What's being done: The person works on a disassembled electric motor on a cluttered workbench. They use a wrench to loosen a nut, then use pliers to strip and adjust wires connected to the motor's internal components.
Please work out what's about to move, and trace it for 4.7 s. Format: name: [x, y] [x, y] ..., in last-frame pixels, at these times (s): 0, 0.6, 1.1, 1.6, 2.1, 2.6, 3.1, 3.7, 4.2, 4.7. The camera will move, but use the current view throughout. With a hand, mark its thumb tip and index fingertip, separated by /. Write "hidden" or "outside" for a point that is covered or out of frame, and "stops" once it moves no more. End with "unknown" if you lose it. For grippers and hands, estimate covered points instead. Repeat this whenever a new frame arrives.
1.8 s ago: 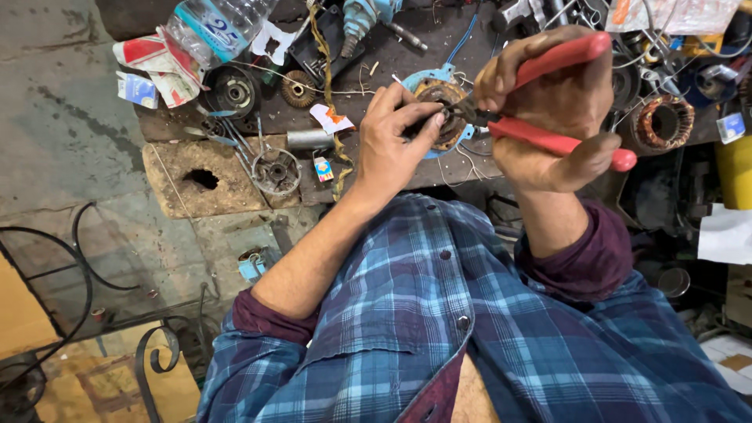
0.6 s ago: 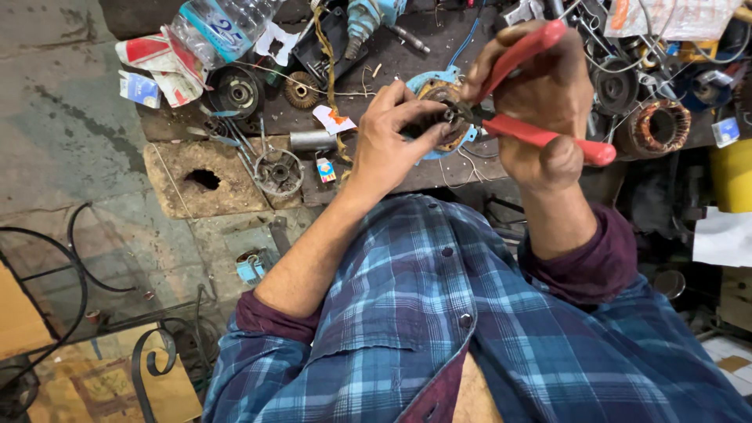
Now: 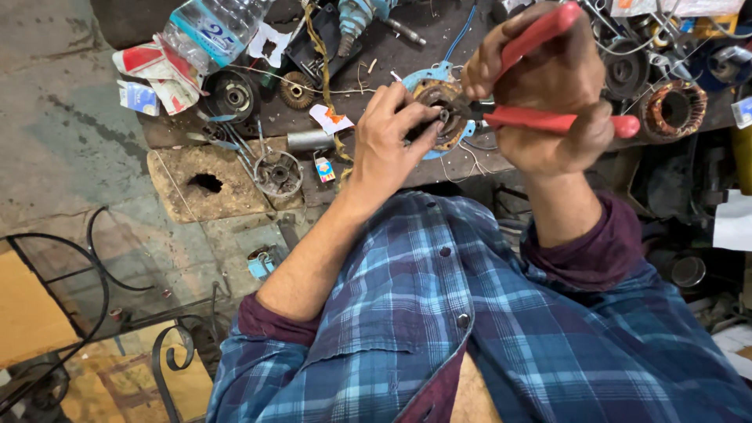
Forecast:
red-handled pliers: [523, 94] [511, 93] [506, 90] [514, 98] [536, 103] [536, 126] [507, 168] [527, 146] [525, 80] [551, 139]
motor rotor with blue rusty end cover: [437, 113] [434, 110] [433, 109] [433, 113] [440, 113] [427, 94] [422, 94] stops
left hand: [440, 128]/[433, 111] [435, 127]/[427, 112] [433, 122]/[430, 103] [428, 118]/[432, 99] [438, 129]/[432, 77] [435, 128]/[421, 75] [435, 142]/[416, 92] [429, 141]/[412, 94] [421, 127]/[422, 108] [411, 120]/[403, 96]
right hand: [610, 119]/[525, 41] [568, 126]/[506, 52] [532, 123]/[523, 21] [564, 127]/[591, 32] [579, 156]/[593, 35] [593, 174]/[612, 86] [569, 183]/[565, 174] [555, 151]/[556, 131] [599, 101]/[582, 36] [561, 152]/[631, 132]

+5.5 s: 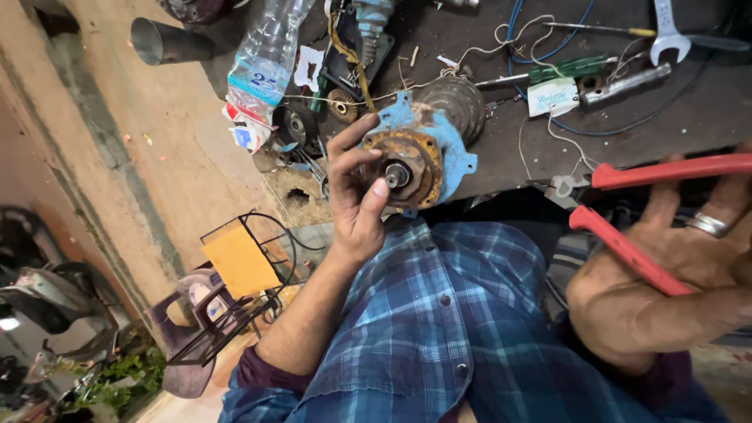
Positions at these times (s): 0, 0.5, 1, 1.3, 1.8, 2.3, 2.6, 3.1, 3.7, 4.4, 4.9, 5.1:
red-handled pliers: [635, 209] [630, 250] [596, 255] [583, 244] [592, 262] [555, 353] [355, 354] [229, 350] [187, 397] [265, 348] [282, 337] [279, 349]
motor rotor with blue rusty end cover: [414, 155] [408, 157] [403, 137] [407, 133] [410, 128] [392, 178] [342, 227] [325, 260] [347, 248] [345, 245] [390, 210] [383, 205]
left hand: [381, 181]/[376, 155] [402, 201]/[365, 163] [414, 191]/[382, 173] [411, 187]/[380, 170] [413, 188]/[383, 167] [390, 201]/[371, 189] [347, 237]/[332, 204] [336, 268]/[331, 222] [358, 247]/[349, 207] [351, 242]/[345, 208] [416, 252]/[383, 180] [429, 254]/[371, 185]
right hand: [639, 231]/[743, 285] [721, 337]/[736, 251] [665, 338]/[664, 251] [667, 331]/[655, 245] [682, 348]/[654, 273] outside outside outside/[314, 392] outside/[232, 390] outside/[294, 360] outside/[254, 355] outside/[248, 382]

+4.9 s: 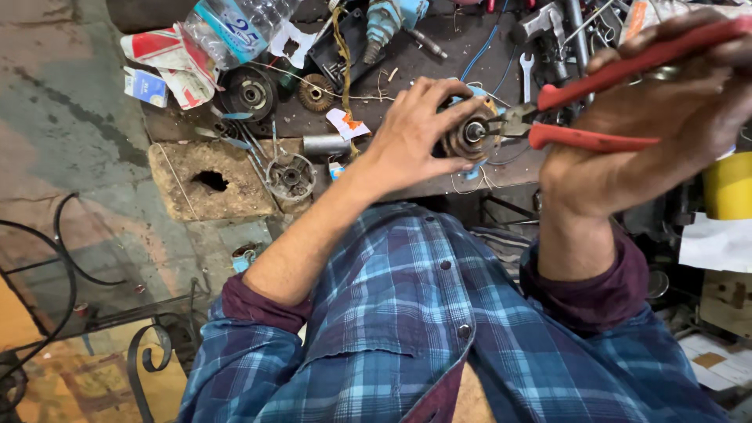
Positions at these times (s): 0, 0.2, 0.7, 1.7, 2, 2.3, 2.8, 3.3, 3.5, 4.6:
red-handled pliers: [593, 112] [586, 123] [555, 127] [551, 121] [540, 119] [537, 119] [527, 128] [545, 132] [550, 132] [561, 126]
left hand: [468, 170]/[481, 98] [488, 166]/[468, 101] [490, 160]/[465, 104] [491, 162]/[471, 105] [492, 161]/[471, 104] [490, 159]/[470, 103] [488, 162]/[468, 105] [487, 161]/[467, 105] [487, 163]/[467, 104] [493, 159]/[473, 106]
right hand: [719, 124]/[712, 49] [695, 161]/[696, 71] [645, 167]/[651, 85] [623, 141]/[655, 74] [607, 136]/[641, 75] [600, 135]/[633, 71] [573, 156]/[617, 104] [657, 160]/[628, 86] [663, 154]/[637, 94] [612, 150]/[643, 77]

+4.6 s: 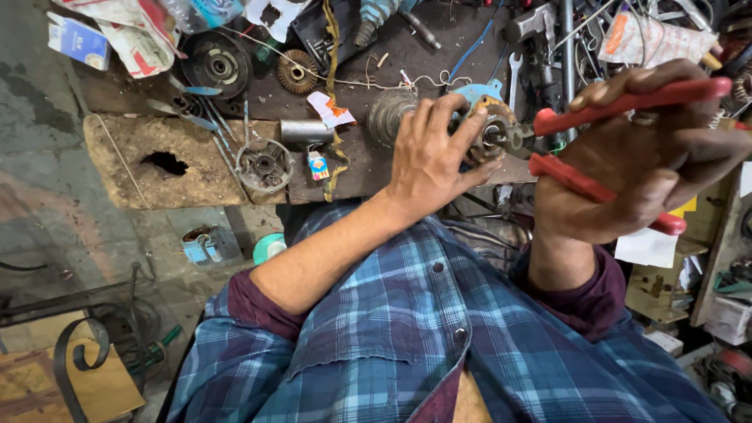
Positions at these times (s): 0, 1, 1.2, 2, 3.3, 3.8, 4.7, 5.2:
red-handled pliers: [593, 146] [574, 143] [645, 157] [573, 166] [522, 154] [512, 160] [491, 159] [504, 134]
left hand: [496, 166]/[482, 110] [489, 160]/[476, 106] [490, 161]/[475, 104] [469, 158]/[471, 128] [474, 181]/[478, 130] [477, 167]/[469, 121] [469, 159]/[471, 128] [487, 154]/[475, 95]
right hand: [653, 177]/[684, 103] [608, 196]/[598, 166] [658, 202]/[651, 179] [588, 155]/[583, 146] [533, 158]/[530, 147] [524, 159]/[521, 151] [486, 164]/[523, 131] [495, 152]/[522, 100]

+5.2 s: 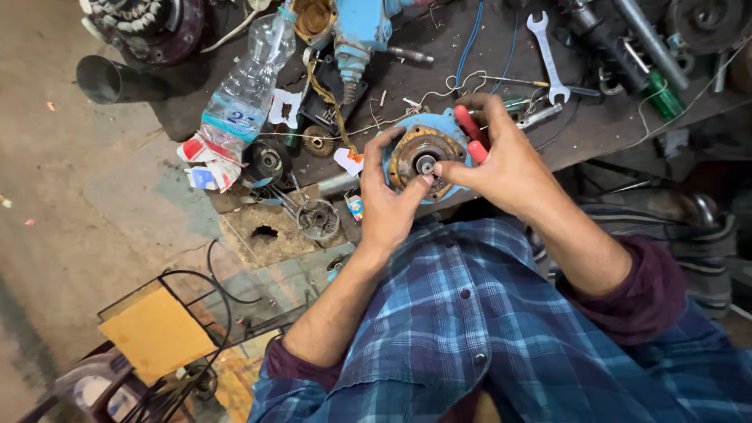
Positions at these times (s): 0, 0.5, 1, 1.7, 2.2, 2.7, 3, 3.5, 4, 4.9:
red-handled pliers: [472, 136] [480, 138] [541, 70] [557, 44] stops
motor rotor with blue rusty end cover: [425, 157] [434, 159] [437, 157] [442, 155] [442, 155] [442, 155] [442, 155] [436, 149] [427, 139] [430, 132]
long steel socket: [539, 116] [539, 116] [539, 116] [539, 116] [539, 116] [551, 111] [576, 105] [539, 125] [490, 153] [469, 170]
left hand: [429, 176]/[400, 128] [432, 176]/[415, 137] [430, 180]/[398, 132] [381, 211]/[364, 201] [401, 205]/[388, 191] [414, 212]/[403, 198] [403, 203]/[388, 186] [440, 190]/[413, 137] [434, 176]/[403, 126] [430, 165]/[405, 132]
right hand: [438, 171]/[468, 103] [436, 171]/[467, 106] [509, 81]/[546, 52] [494, 161]/[512, 125] [525, 184]/[543, 160] [540, 130]/[528, 111] [553, 131]/[568, 106] [458, 147]/[470, 156] [421, 152]/[440, 165] [442, 160]/[466, 176]

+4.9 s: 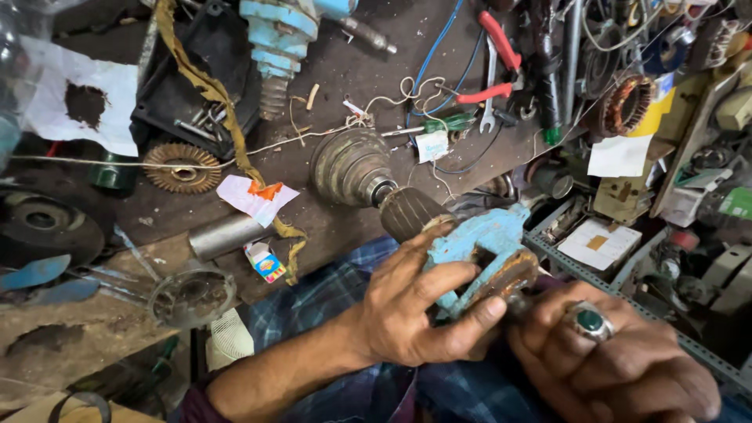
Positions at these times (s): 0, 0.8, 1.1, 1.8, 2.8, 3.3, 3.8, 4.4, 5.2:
motor rotor with blue rusty end cover: [464, 247] [464, 261] [489, 276] [501, 269] [516, 249] [522, 216] [503, 209] [529, 278] outside
long steel socket: [523, 308] [522, 306] [733, 344] [561, 264] [575, 262] [599, 211] [586, 197] [600, 269] [587, 384]
left hand: [493, 318]/[507, 311] [482, 315]/[495, 292] [494, 317]/[502, 292] [524, 296]/[499, 249] [515, 279]/[466, 213] [498, 272]/[445, 227] [476, 270]/[408, 216] [503, 292]/[446, 239] outside
right hand: [642, 420]/[616, 394] [674, 379]/[607, 362] outside [525, 273]/[541, 243] [550, 271]/[560, 230] [569, 229]/[578, 193] [550, 217]/[556, 176] [578, 272]/[574, 239] [549, 394]/[567, 365]

